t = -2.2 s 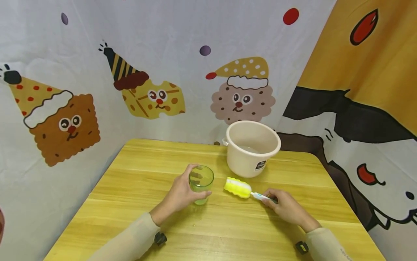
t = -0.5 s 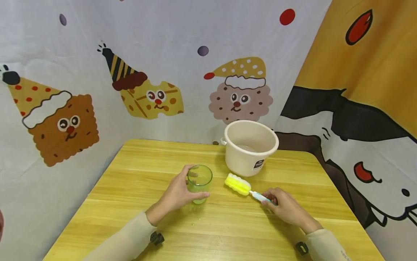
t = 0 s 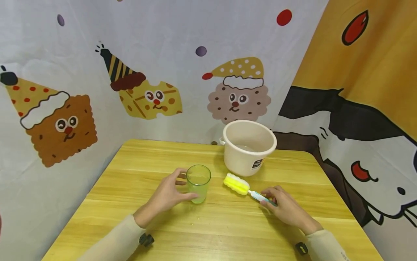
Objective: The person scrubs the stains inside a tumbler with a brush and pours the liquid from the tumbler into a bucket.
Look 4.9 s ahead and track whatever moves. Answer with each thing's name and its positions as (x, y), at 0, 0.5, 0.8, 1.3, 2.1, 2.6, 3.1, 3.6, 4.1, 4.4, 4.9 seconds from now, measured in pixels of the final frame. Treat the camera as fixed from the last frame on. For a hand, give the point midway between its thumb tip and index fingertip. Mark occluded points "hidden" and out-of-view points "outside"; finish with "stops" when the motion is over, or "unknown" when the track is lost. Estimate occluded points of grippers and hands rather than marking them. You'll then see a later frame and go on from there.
left hand: (195, 185) (185, 185) (181, 184) (182, 183) (184, 182) (186, 183) (190, 183) (193, 183) (199, 181) stops
right hand: (261, 199) (261, 197) (263, 194) (261, 192) (276, 157) (272, 140) (266, 133) (262, 134) (262, 134) unknown

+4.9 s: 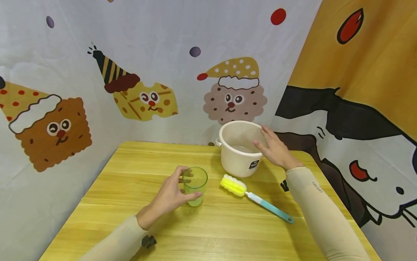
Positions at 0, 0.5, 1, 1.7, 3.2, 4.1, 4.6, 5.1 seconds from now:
green translucent tumbler: (194, 186) (197, 181) (204, 164) (213, 138) (224, 128) (225, 126) stops
left hand: (197, 183) (201, 177) (207, 161) (218, 134) (233, 130) (235, 127) stops

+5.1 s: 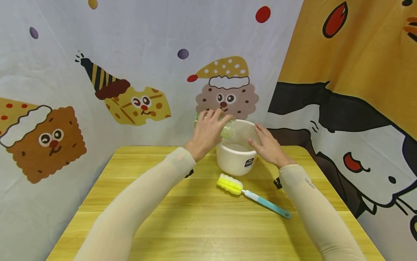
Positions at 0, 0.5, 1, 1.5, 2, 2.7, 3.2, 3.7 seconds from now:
green translucent tumbler: (216, 124) (216, 124) (217, 124) (217, 125) (217, 128) (212, 136) (198, 152) (191, 172)
left hand: (228, 126) (228, 126) (230, 126) (230, 128) (227, 128) (217, 133) (203, 148) (195, 165)

